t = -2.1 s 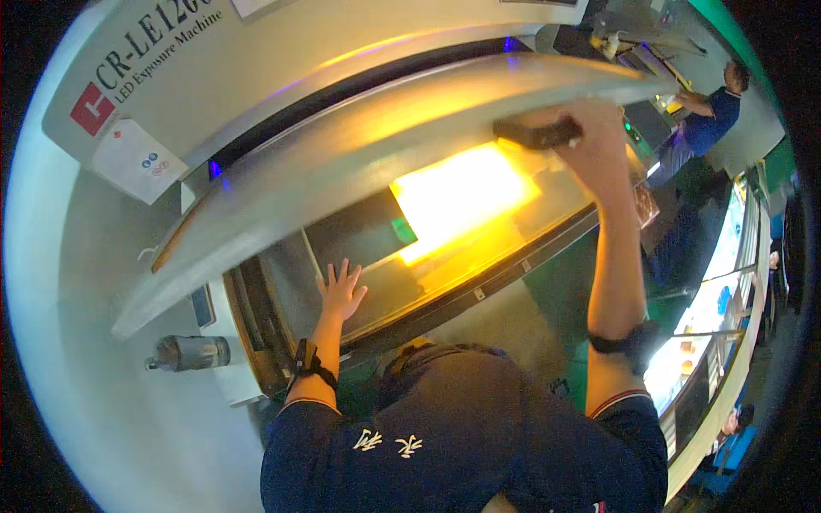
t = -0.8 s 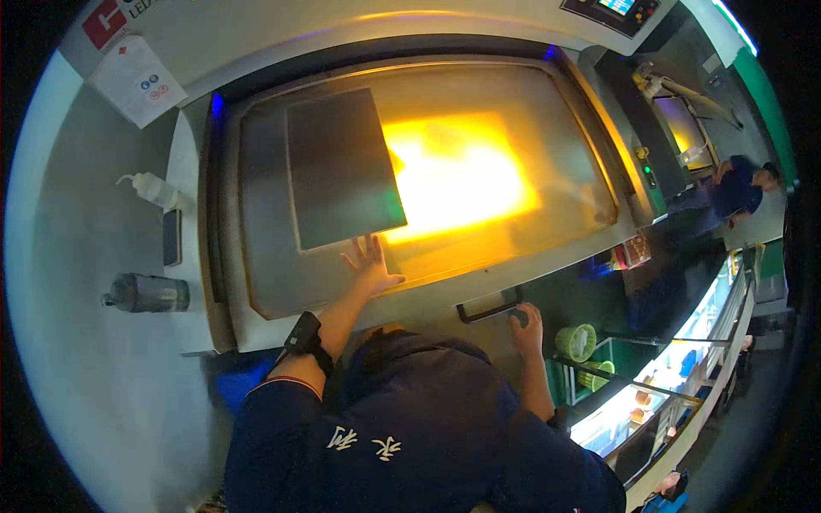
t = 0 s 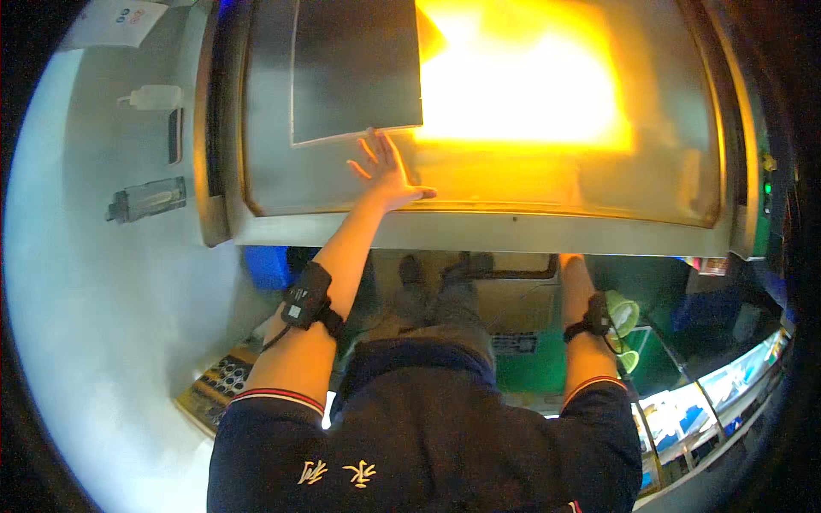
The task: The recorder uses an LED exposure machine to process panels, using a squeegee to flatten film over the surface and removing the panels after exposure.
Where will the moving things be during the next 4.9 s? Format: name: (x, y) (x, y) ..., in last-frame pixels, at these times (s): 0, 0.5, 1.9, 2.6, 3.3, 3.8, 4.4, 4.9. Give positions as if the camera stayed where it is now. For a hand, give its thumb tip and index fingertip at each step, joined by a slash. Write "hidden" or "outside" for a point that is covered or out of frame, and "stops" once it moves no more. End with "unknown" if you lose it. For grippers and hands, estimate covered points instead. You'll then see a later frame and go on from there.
yellow squeegee with blue edge: hidden (473, 179) (357, 123) outside (383, 29) outside (474, 188) (477, 161)
right hand: (543, 225)/(548, 214) (549, 231)/(551, 218) (436, 121)/(415, 98) outside (467, 32)/(441, 14) outside (529, 197)/(522, 157) (738, 199)/(762, 201)

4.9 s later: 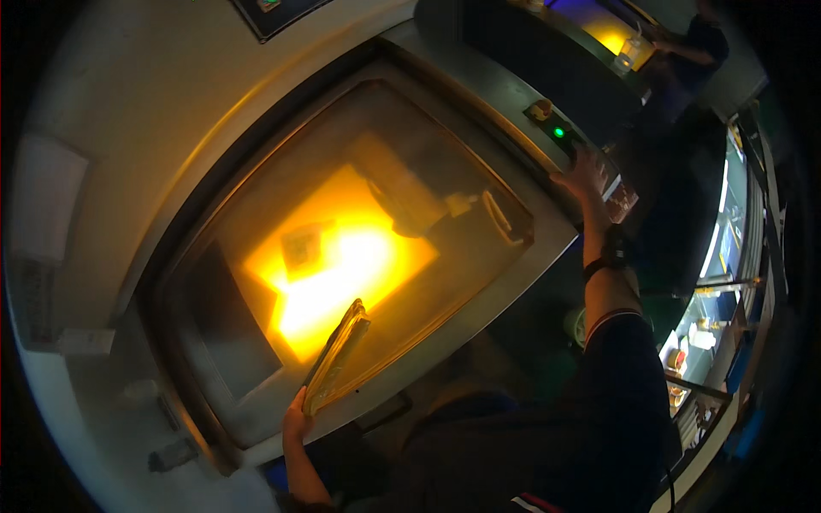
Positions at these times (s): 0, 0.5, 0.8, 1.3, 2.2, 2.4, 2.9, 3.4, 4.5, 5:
glass exposure frame lid with black handle: hidden hidden hidden hidden (275, 245) (275, 245) (275, 245) (260, 240) (158, 397) (110, 436)
green slotted circuit panel: hidden hidden hidden hidden (203, 284) (203, 284) (203, 284) (203, 284) hidden (243, 319)
yellow squeegee with blue edge: (336, 355) (345, 384) (276, 364) (302, 387) (337, 380) (384, 341) (392, 328) (393, 341) stops
left hand: (310, 408)/(303, 388) (311, 427)/(302, 401) (250, 397)/(243, 380) (278, 401)/(277, 380) (354, 407)/(324, 390) (369, 423)/(367, 411) (376, 449)/(381, 447) (331, 468)/(337, 466) (243, 372)/(219, 379) (237, 376)/(213, 384)
right hand: (556, 179)/(581, 144) (471, 318)/(469, 309) (432, 407)/(432, 405) (372, 400)/(359, 382) (396, 332)/(366, 334) (439, 304)/(418, 306) (428, 322)/(411, 302) (336, 345)/(340, 329) (222, 469)/(210, 474) (134, 439)/(118, 444)

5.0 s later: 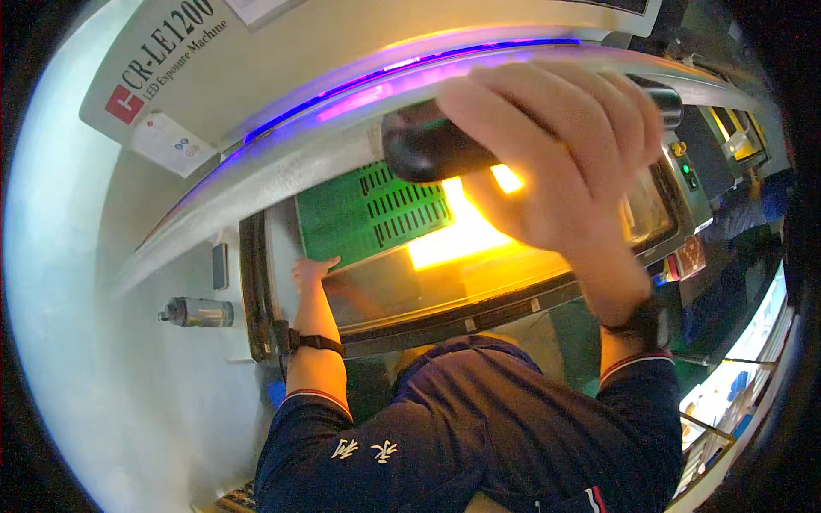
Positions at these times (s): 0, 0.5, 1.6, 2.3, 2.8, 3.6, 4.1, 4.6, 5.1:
glass exposure frame lid with black handle: (398, 109) (524, 52) stops
green slotted circuit panel: (369, 208) (380, 218) (475, 511) outside outside outside stops
left hand: (336, 260)/(296, 261) (371, 302)/(342, 276) (409, 363)/(429, 340) (444, 419)/(457, 408) (459, 401)/(459, 392) (489, 369)/(488, 366) (476, 367)/(483, 351) (411, 485)/(409, 478) (462, 481)/(464, 482)
right hand: (481, 131)/(473, 108) (458, 213)/(482, 202) outside/(414, 506) (364, 510)/(363, 501) (385, 512)/(384, 503) (369, 396)/(367, 389) (347, 412)/(344, 412) (401, 495)/(407, 492) (444, 494)/(453, 495)

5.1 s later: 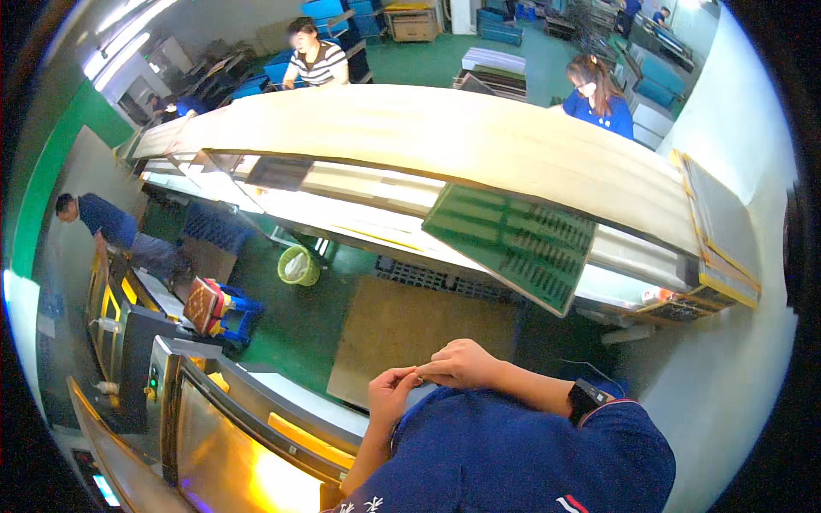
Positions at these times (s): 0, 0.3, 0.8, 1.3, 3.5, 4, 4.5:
left hand: (413, 375)/(415, 369) (344, 380)/(343, 377) (295, 400)/(296, 398) (272, 405)/(273, 403) (368, 460)/(370, 460) (325, 432)/(328, 434) (329, 397)/(338, 396)
right hand: (433, 379)/(422, 375) (359, 384)/(345, 379) (303, 398)/(290, 400) (269, 391)/(264, 401) unknown

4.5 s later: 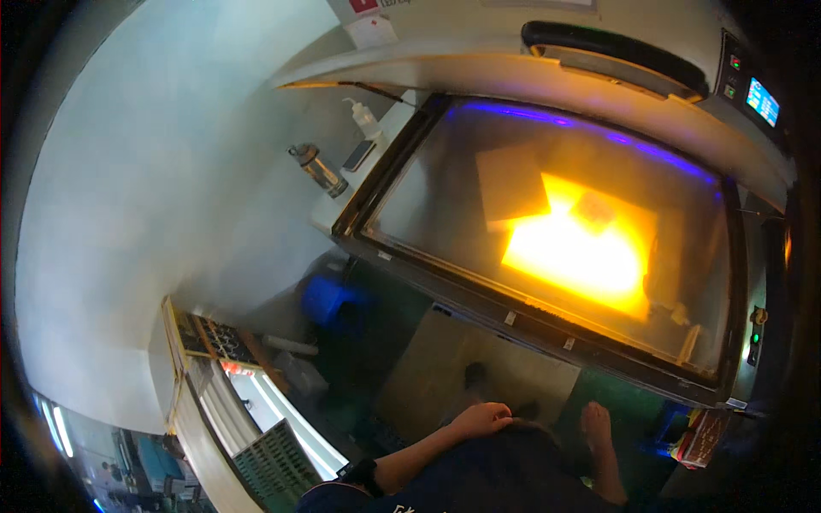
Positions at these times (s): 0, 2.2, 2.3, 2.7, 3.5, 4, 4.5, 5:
glass exposure frame lid with black handle: (564, 83) (564, 83) (564, 83) (656, 179) (615, 245) (578, 233) (559, 224) (559, 224)
right hand: (585, 407)/(585, 418) (411, 416)/(413, 412) (419, 416)/(421, 411) (487, 383)/(485, 380) (749, 386)/(749, 386) (738, 353)/(744, 348) (744, 357)/(754, 354) (651, 370)/(654, 365)

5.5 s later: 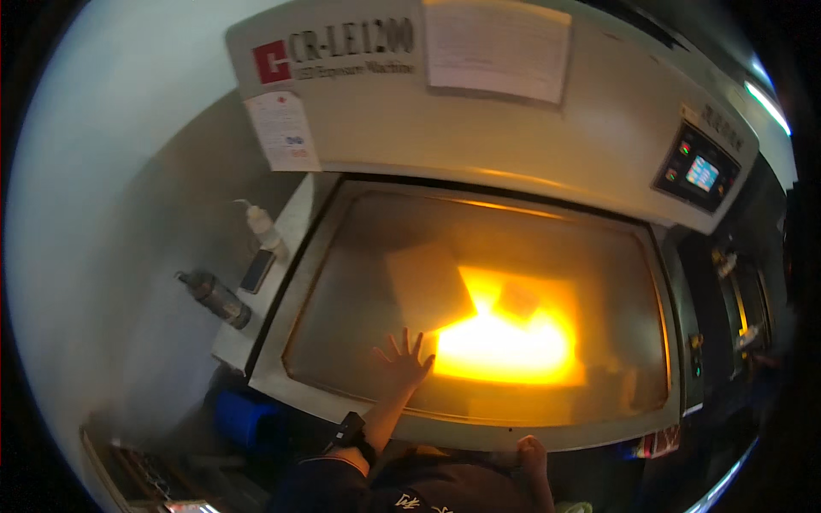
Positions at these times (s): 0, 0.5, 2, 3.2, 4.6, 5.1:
glass exposure frame lid with black handle: hidden hidden (479, 255) (465, 301) (491, 270) (491, 270)
dark rectangular panel: hidden hidden hidden (392, 278) (415, 321) (437, 355)
left hand: (430, 358)/(417, 334) (470, 436)/(473, 422) (426, 443)/(419, 444) (317, 372)/(327, 323) (363, 323)/(367, 303) (365, 341)/(366, 343)
right hand: (521, 444)/(517, 448) (462, 421)/(458, 427) (498, 330)/(499, 316) (439, 425)/(468, 412) (453, 370)/(480, 376) (420, 413)/(424, 418)

